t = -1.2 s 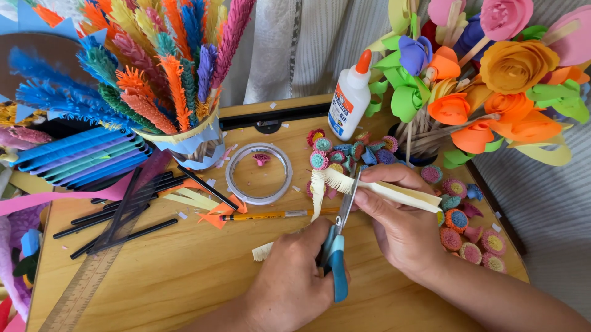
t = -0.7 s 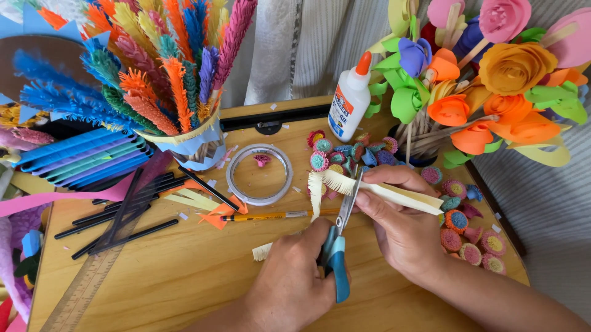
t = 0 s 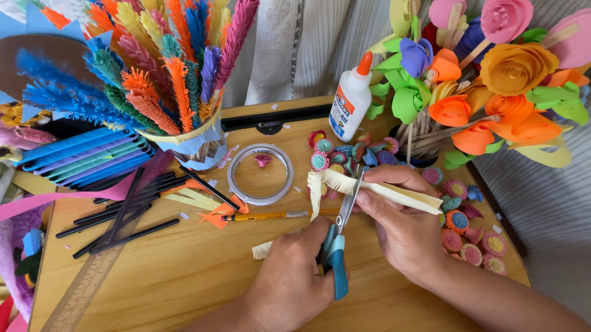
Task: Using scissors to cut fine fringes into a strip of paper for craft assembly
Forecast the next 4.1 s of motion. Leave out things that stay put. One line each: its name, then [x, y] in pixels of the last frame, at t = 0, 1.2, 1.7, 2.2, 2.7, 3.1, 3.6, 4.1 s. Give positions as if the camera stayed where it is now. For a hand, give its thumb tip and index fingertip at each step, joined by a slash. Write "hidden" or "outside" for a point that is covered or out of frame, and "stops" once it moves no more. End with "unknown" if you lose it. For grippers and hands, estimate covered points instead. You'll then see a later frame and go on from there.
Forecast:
cream fringed paper strip: [358, 186] [352, 189] [348, 188] [347, 186] [347, 186] [345, 188] [342, 189] [359, 152]
left hand: [328, 269]/[331, 252] [336, 273]/[330, 255] [341, 274]/[334, 256] [336, 270]/[329, 257] [340, 272]/[331, 254] [343, 273]/[334, 253] [346, 276]/[342, 254] [303, 260]/[309, 230]
right hand: [361, 197]/[368, 181] [361, 200]/[368, 183] [356, 201]/[363, 183] [356, 199]/[364, 181] [357, 200]/[365, 182] [357, 201]/[363, 183] [355, 202]/[361, 186] [380, 158]/[383, 148]

